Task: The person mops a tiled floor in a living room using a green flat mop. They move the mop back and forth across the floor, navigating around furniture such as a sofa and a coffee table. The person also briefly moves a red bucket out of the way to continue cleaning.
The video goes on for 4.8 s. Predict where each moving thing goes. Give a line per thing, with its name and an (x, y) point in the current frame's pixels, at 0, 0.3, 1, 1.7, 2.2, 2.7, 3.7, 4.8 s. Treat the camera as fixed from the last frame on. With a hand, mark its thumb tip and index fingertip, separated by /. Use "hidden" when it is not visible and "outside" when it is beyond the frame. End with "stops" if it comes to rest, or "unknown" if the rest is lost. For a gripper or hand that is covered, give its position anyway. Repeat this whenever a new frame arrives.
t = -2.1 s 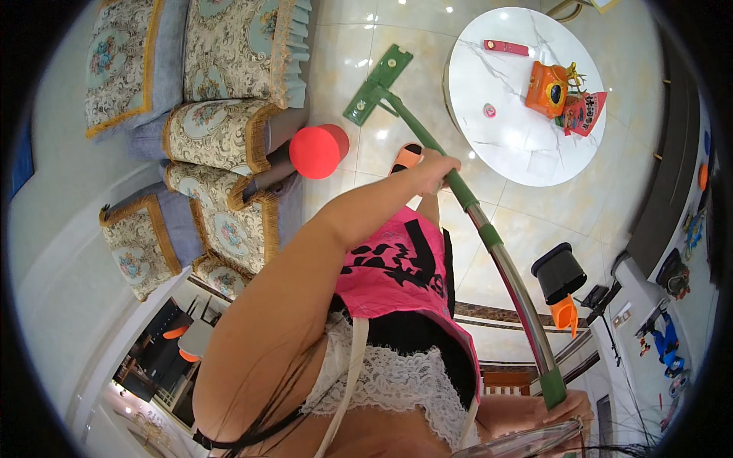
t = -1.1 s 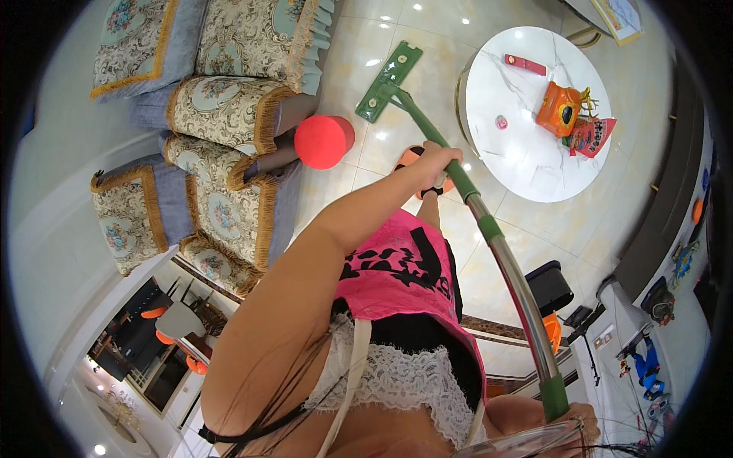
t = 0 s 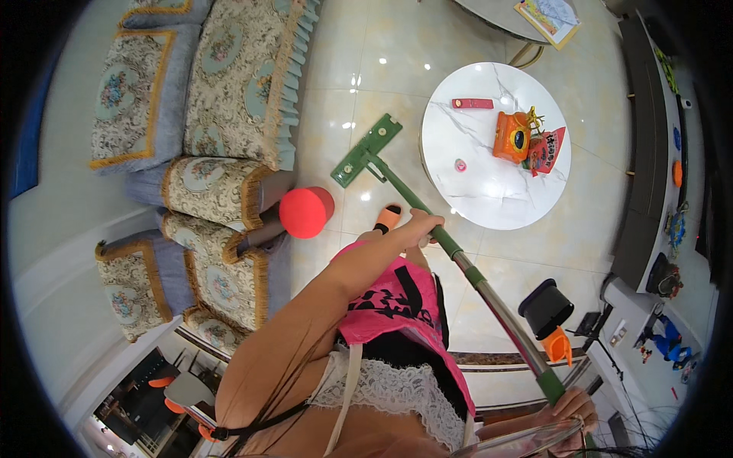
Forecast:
green flat mop: (444, 239) (415, 220) (307, 82) (379, 189) (358, 335) (356, 381) (331, 314) (414, 294)
left hand: (442, 224)/(417, 218) (419, 201)/(411, 203) (339, 94)/(341, 99) (399, 183)/(381, 153) (378, 303)/(367, 280) (378, 364)/(372, 335) (356, 263)/(352, 253) (298, 230)/(297, 231)
right hand: (583, 430)/(572, 429) (530, 457)/(523, 454) (269, 207)/(317, 242) (390, 424)/(366, 428) outside outside (336, 456)/(339, 456) (439, 379)/(425, 385)

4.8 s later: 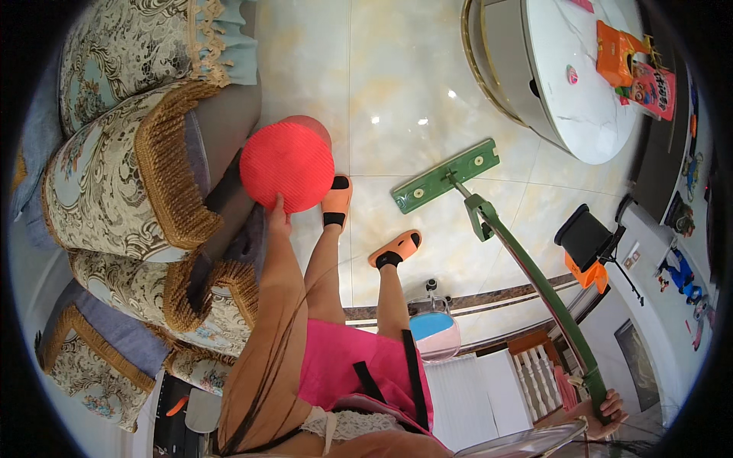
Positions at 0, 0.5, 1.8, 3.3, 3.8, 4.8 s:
green flat mop: (538, 281) (564, 300) (583, 329) (522, 365) (544, 282) (543, 362)
red bucket: (287, 165) (314, 132) outside stops
left hand: (277, 193)/(275, 193) (312, 159)/(306, 169) (470, 261)/(464, 262) (516, 330)/(504, 326) (493, 161)/(485, 164) (533, 286)/(514, 279)
right hand: (627, 412)/(609, 421) (633, 402)/(613, 408) (606, 439)/(591, 432) outside (557, 439)/(539, 443) unknown

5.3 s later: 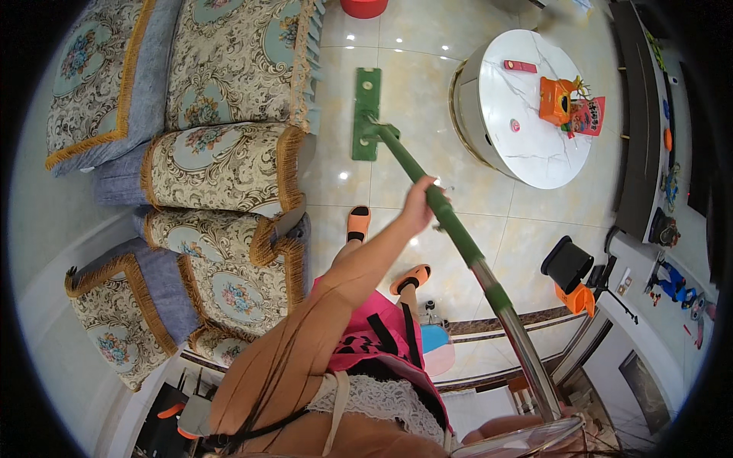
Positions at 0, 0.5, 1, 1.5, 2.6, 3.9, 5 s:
green flat mop: (448, 220) (449, 169) (497, 322) (492, 303) (470, 307) (483, 271) (360, 210)
left hand: (435, 180)/(436, 182) (422, 134)/(420, 136) (487, 284)/(467, 272) (480, 259)/(461, 242) (455, 267)/(421, 258) (466, 248)/(433, 240) (321, 190)/(319, 193)
right hand: (562, 451)/(545, 452) (527, 363)/(524, 365) (536, 435)/(524, 437) (534, 414)/(522, 418) (574, 402)/(565, 409) (581, 323)/(577, 331) (470, 233)/(467, 247)

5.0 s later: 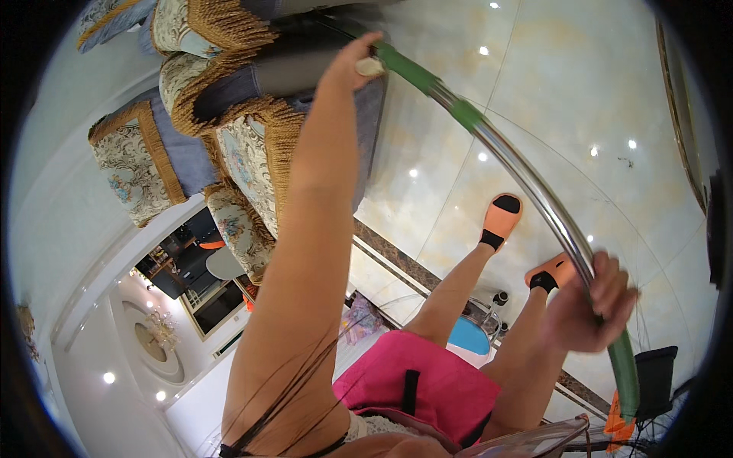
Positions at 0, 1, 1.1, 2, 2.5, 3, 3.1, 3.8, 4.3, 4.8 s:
green flat mop: (410, 71) (639, 275) (649, 356) (468, 416) outside (447, 417) (409, 406) (376, 427) outside (335, 358)
left hand: (381, 36)/(384, 45) (636, 218)/(625, 226) (658, 310)/(644, 306) (488, 270)/(498, 277) (568, 427)/(576, 420) (462, 287)/(475, 282) (423, 286)/(443, 274) (422, 308)/(441, 298) (448, 378)/(467, 381) (374, 290)/(383, 289)

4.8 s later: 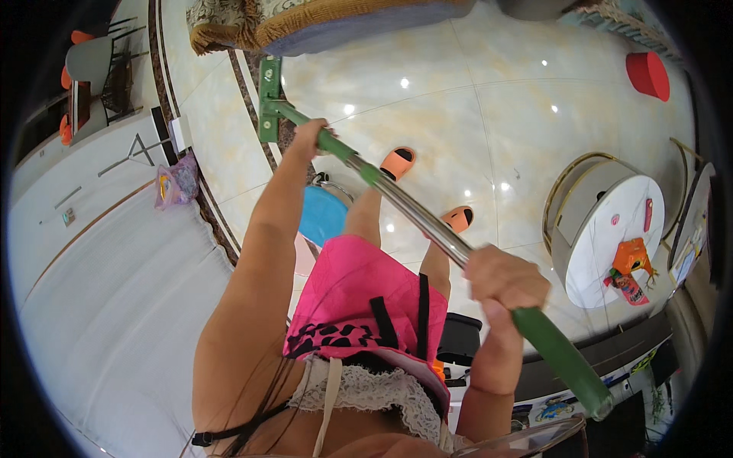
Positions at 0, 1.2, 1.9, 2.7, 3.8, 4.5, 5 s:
green flat mop: (336, 147) (438, 164) (482, 194) (538, 236) (538, 237) (524, 250) (496, 253)
left hand: (328, 121)/(330, 126) (417, 123)/(405, 121) (458, 148)/(440, 137) (507, 181)/(463, 164) (506, 180)/(461, 159) (502, 191)/(461, 168) (480, 192)/(470, 193)
right hand: (499, 312)/(504, 311) (601, 360)/(582, 378) (599, 397)/(581, 409) (626, 426)/(619, 418) (626, 428)/(614, 428) (605, 454)/(600, 451) (521, 382)/(540, 362)

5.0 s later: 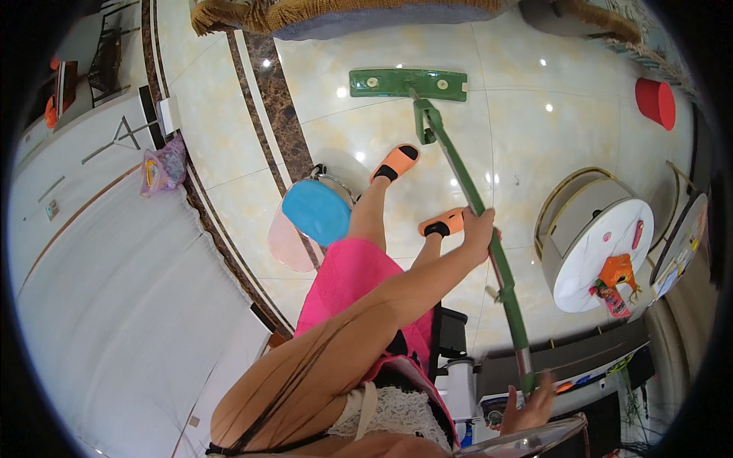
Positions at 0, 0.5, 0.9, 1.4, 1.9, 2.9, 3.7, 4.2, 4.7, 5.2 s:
green flat mop: (504, 275) (433, 215) (438, 224) (449, 218) (439, 196) (329, 187) (491, 286) (478, 228) (454, 168) (455, 173)
left hand: (494, 212)/(483, 210) (432, 163)/(422, 162) (433, 164)/(423, 161) (433, 153)/(423, 149) (423, 134)/(415, 134) (309, 142)/(309, 146) (493, 240)/(478, 226) (432, 186)/(431, 186) (357, 78)/(361, 61) (366, 64)/(373, 45)
right hand: (514, 391)/(534, 376) (461, 365)/(447, 373) (465, 362)/(450, 375) (484, 351)/(469, 363) (494, 355)/(476, 365) (376, 268)/(374, 257) (482, 401)/(480, 383) (464, 341)/(457, 328) (418, 236)/(415, 234) (405, 248)/(401, 251)

